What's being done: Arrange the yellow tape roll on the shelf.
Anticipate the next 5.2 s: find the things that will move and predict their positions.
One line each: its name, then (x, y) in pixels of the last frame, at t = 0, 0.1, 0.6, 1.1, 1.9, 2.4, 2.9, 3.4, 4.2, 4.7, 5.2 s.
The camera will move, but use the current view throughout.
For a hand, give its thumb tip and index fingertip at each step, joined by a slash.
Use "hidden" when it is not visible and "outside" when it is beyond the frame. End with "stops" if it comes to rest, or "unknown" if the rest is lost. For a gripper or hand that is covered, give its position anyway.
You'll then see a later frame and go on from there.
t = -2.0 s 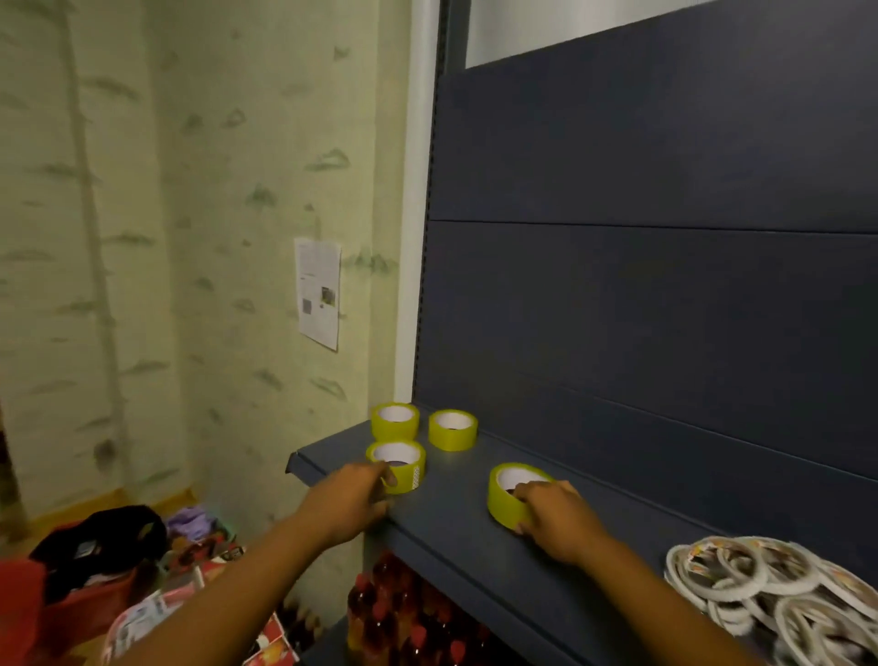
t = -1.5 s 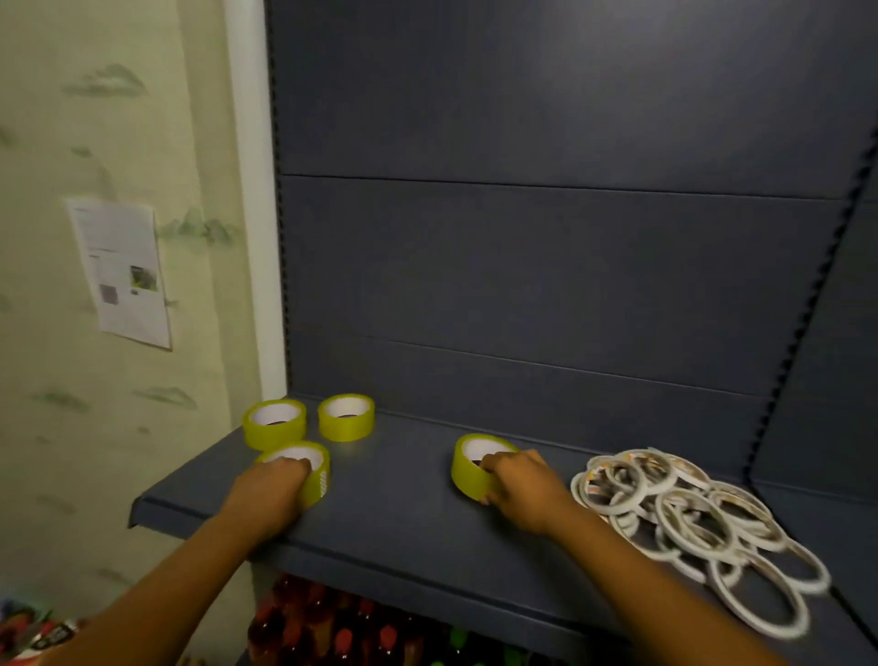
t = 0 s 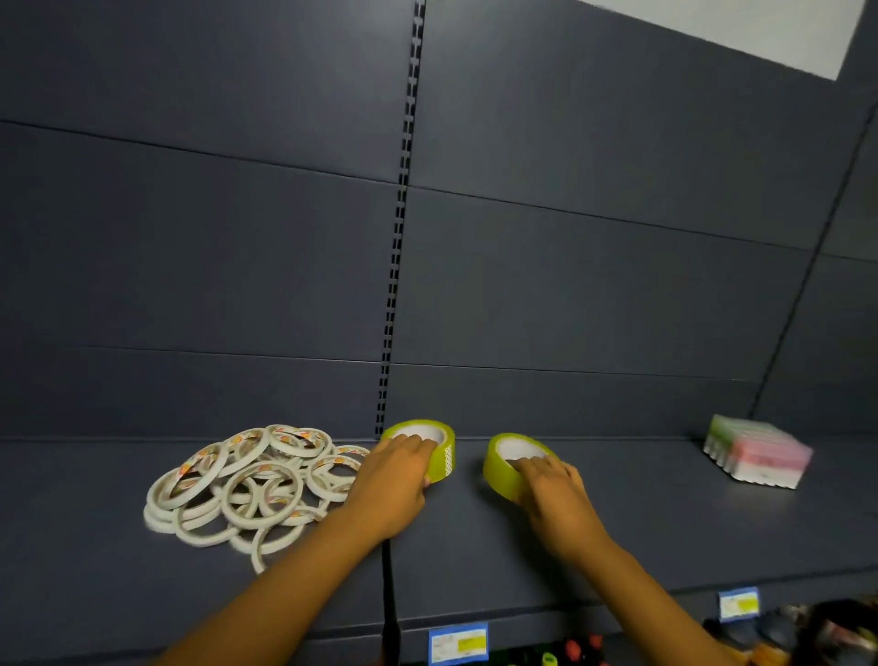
yellow tape roll: (517, 464) (508, 454) (495, 439) (495, 442) (488, 450) stops
yellow tape roll: outside outside outside outside outside outside outside outside outside outside (71, 440)
left hand: (422, 471)/(435, 433) (423, 478)/(439, 439) (429, 519)/(439, 465) (428, 494)/(437, 449) (379, 481)/(382, 452) outside outside outside outside outside outside
right hand: (527, 489)/(510, 450) (520, 482)/(501, 444) (504, 476)/(483, 441) (491, 475)/(483, 438) (456, 485)/(460, 449) (80, 559)/(103, 496) outside outside outside outside (79, 476)/(74, 427)

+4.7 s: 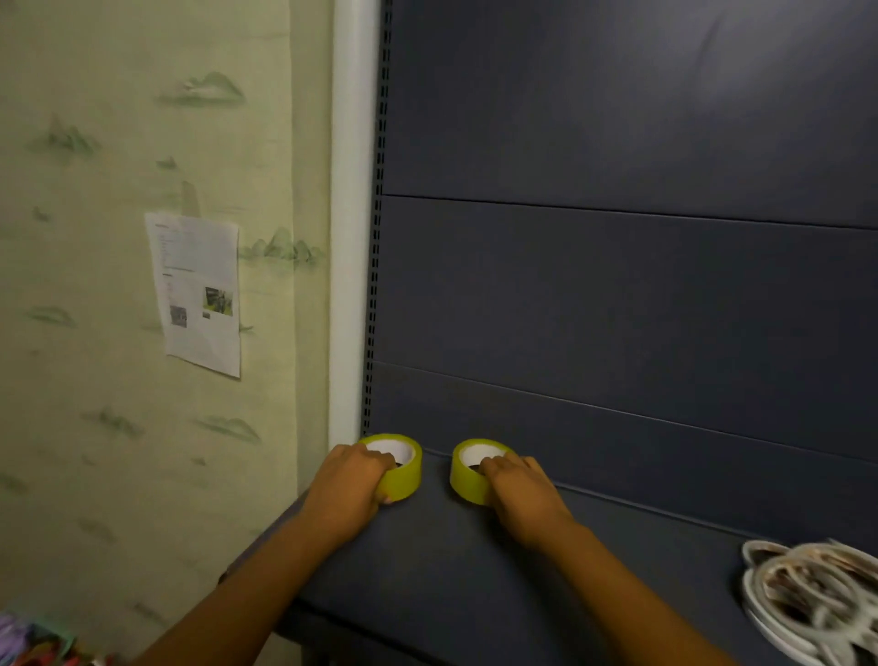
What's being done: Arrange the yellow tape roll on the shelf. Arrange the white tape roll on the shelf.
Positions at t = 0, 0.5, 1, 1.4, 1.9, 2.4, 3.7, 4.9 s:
yellow tape roll: (392, 466) (626, 538) outside outside outside outside outside outside
yellow tape roll: (480, 468) (763, 543) outside outside outside outside outside outside
left hand: (390, 486)/(398, 461) (659, 586)/(655, 538) outside outside outside outside outside outside
right hand: (499, 487)/(480, 458) (806, 600)/(769, 533) outside outside outside outside outside outside

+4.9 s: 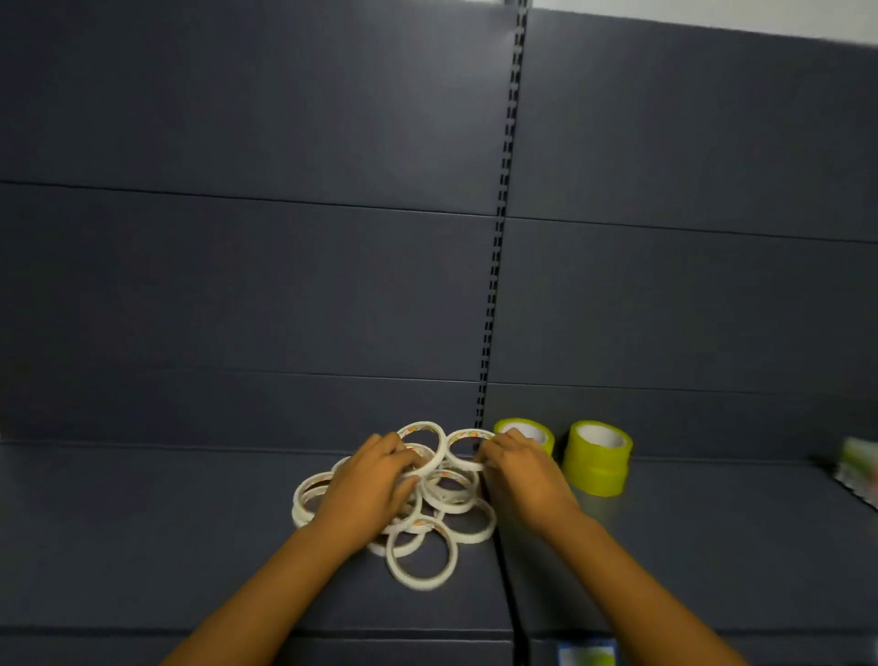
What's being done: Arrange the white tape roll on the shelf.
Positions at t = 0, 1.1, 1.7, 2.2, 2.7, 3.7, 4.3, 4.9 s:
thin white tape roll: (418, 449) (714, 491) (688, 472) (676, 478) stops
thin white tape roll: (472, 449) (826, 505) (764, 470) (757, 477) stops
left hand: (419, 473)/(424, 455) (734, 510)/(738, 501) (715, 481)/(711, 481) (700, 492)/(705, 484) (703, 491)/(703, 476) (475, 586)/(459, 559) (418, 515)/(412, 500) (425, 501)/(421, 501)
right hand: (495, 475)/(485, 465) (863, 529)/(843, 516) (782, 494)/(787, 493) (777, 498)/(770, 494) (778, 504)/(776, 504) (587, 555)/(573, 520) (470, 514)/(460, 496) (477, 493)/(468, 482)

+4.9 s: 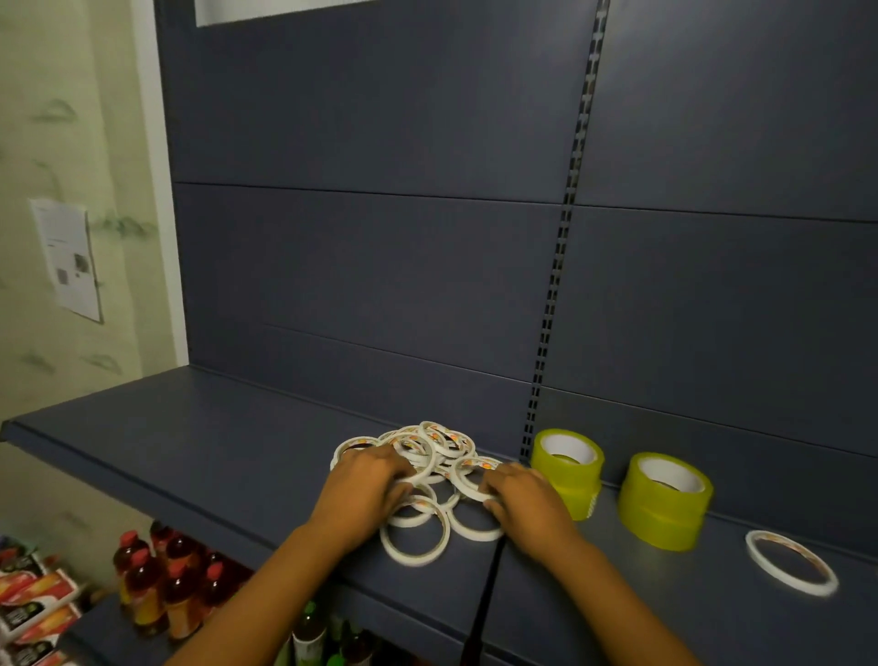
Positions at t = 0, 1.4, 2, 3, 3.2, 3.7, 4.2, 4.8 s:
thin white tape roll: (407, 457) (809, 540) (797, 550) stops
thin white tape roll: (477, 478) outside outside outside stops
thin white tape roll: hidden hidden hidden hidden hidden hidden (373, 476) (381, 436)
thin white tape roll: hidden hidden hidden hidden hidden hidden (436, 438) (450, 422)
left hand: (417, 479)/(414, 479) (845, 577)/(847, 572) (832, 580)/(828, 574) (764, 582)/(725, 542) (636, 563)/(612, 528) (384, 499)/(375, 476) (358, 494)/(361, 478) (370, 455)/(373, 452)
right hand: (484, 491)/(478, 479) outside outside (861, 610)/(845, 558) (712, 579)/(701, 526) (476, 522)/(476, 477) (442, 453)/(433, 433) (464, 442)/(453, 428)

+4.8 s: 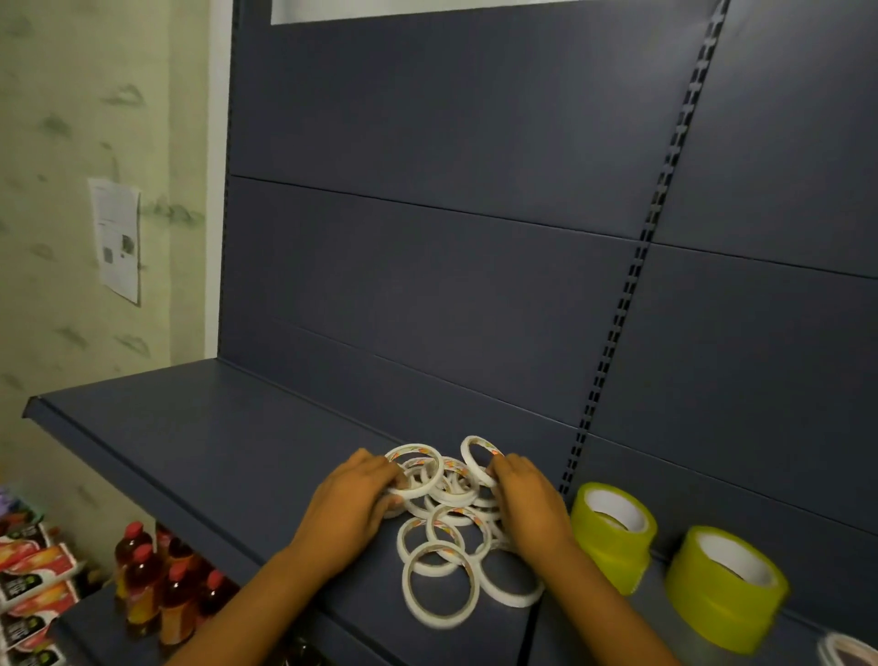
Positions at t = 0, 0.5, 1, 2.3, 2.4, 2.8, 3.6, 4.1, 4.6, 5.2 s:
thin white tape roll: (412, 470) (618, 477) (873, 606) outside stops
thin white tape roll: (483, 460) (714, 492) outside outside outside outside stops
thin white tape roll: hidden hidden hidden hidden hidden hidden (384, 484) (384, 484) (384, 481) (370, 438)
thin white tape roll: hidden hidden hidden hidden hidden hidden (447, 478) (447, 478) (445, 476) (453, 461)
left hand: (402, 493)/(404, 490) (646, 516)/(644, 510) outside outside outside outside (496, 547)/(492, 528) (365, 493)/(369, 476) (376, 488)/(385, 488) (368, 453)/(370, 447)
right hand: (502, 489)/(491, 471) (755, 535)/(741, 512) outside outside outside outside (631, 593)/(624, 540) (454, 498)/(452, 471) (448, 489)/(442, 483) (455, 478)/(447, 470)

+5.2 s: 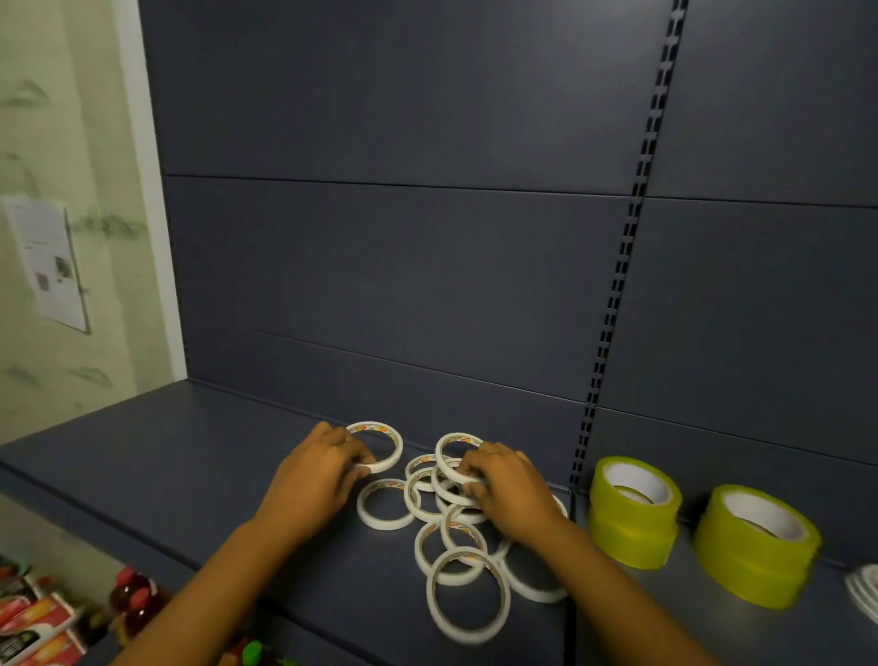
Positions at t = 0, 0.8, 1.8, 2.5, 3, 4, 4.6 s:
thin white tape roll: (370, 448) (729, 470) outside outside outside outside hidden
thin white tape roll: (462, 457) (834, 487) outside outside outside outside hidden
left hand: (371, 465)/(372, 458) (762, 510)/(763, 503) outside outside outside (424, 615)/(416, 579) (382, 519)/(385, 495)
right hand: (468, 476)/(458, 469) (877, 531)/(854, 518) outside outside outside (622, 638)/(615, 566) (478, 505)/(468, 477)

